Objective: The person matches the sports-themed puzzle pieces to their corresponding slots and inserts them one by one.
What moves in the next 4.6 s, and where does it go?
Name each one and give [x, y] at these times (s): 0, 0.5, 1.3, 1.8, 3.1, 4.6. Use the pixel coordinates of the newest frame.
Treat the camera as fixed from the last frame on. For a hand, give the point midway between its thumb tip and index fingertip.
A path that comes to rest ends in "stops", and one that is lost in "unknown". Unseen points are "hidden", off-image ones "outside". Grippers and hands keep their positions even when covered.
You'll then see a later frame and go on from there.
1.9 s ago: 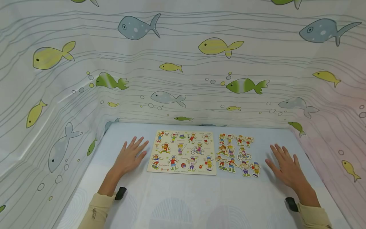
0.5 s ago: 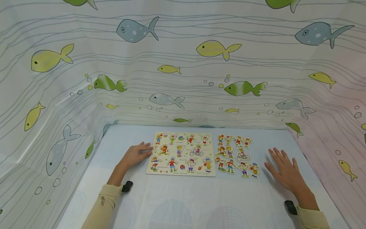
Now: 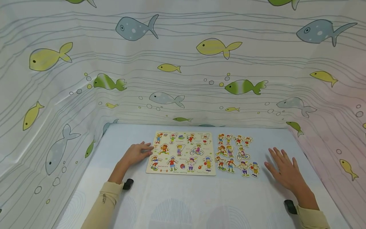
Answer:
right hand: [266, 157] [264, 156] [252, 149] [245, 146] [227, 140] [218, 139]

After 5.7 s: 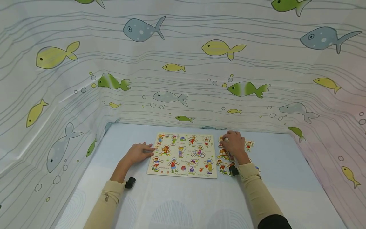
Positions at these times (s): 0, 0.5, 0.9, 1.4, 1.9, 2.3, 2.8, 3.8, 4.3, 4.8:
basketball player puzzle piece: [222, 141] [220, 140] [217, 141] [213, 140] [207, 140] [201, 141] [196, 141] [185, 141] [180, 140] [171, 140]
right hand: [219, 141] [216, 140] [215, 141] [210, 141] [204, 141] [198, 142] [193, 142] [181, 143] [175, 142] [167, 142]

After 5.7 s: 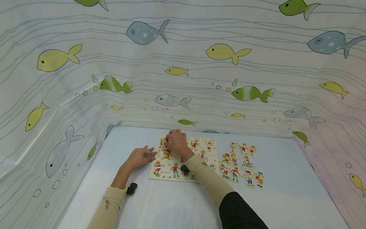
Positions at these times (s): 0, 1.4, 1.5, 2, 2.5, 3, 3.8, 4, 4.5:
right hand: [161, 142] [158, 143] [158, 142] [158, 143] [158, 141] [159, 142] [171, 143] [175, 143] [182, 144]

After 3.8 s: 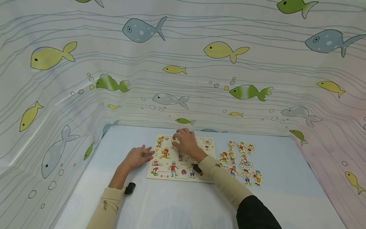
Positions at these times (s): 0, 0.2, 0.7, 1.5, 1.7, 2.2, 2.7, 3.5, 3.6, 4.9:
right hand: [169, 142] [172, 142] [180, 143] [192, 146] [195, 146] [202, 145] [209, 145] [220, 143] [220, 143] [228, 146]

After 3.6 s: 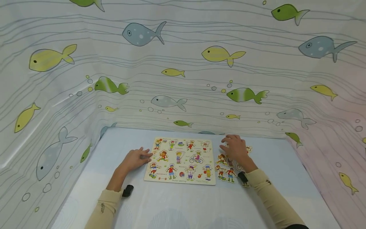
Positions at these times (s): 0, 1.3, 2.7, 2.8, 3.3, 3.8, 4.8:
green-shirted child puzzle piece: hidden [230, 147] [227, 146] [226, 146] [222, 145] [217, 145] [205, 145]
right hand: [218, 145] [226, 148] [224, 147] [223, 147] [218, 147] [213, 147] [201, 145]

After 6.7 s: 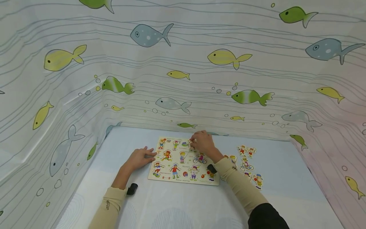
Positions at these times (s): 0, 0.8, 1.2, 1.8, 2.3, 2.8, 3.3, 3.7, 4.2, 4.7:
green-shirted child puzzle piece: [192, 143] [186, 144] [183, 145] [180, 145] [178, 144] stops
right hand: [187, 144] [181, 145] [179, 145] [175, 145] [173, 145] [171, 145] [172, 146] [171, 146] [175, 144] [180, 145]

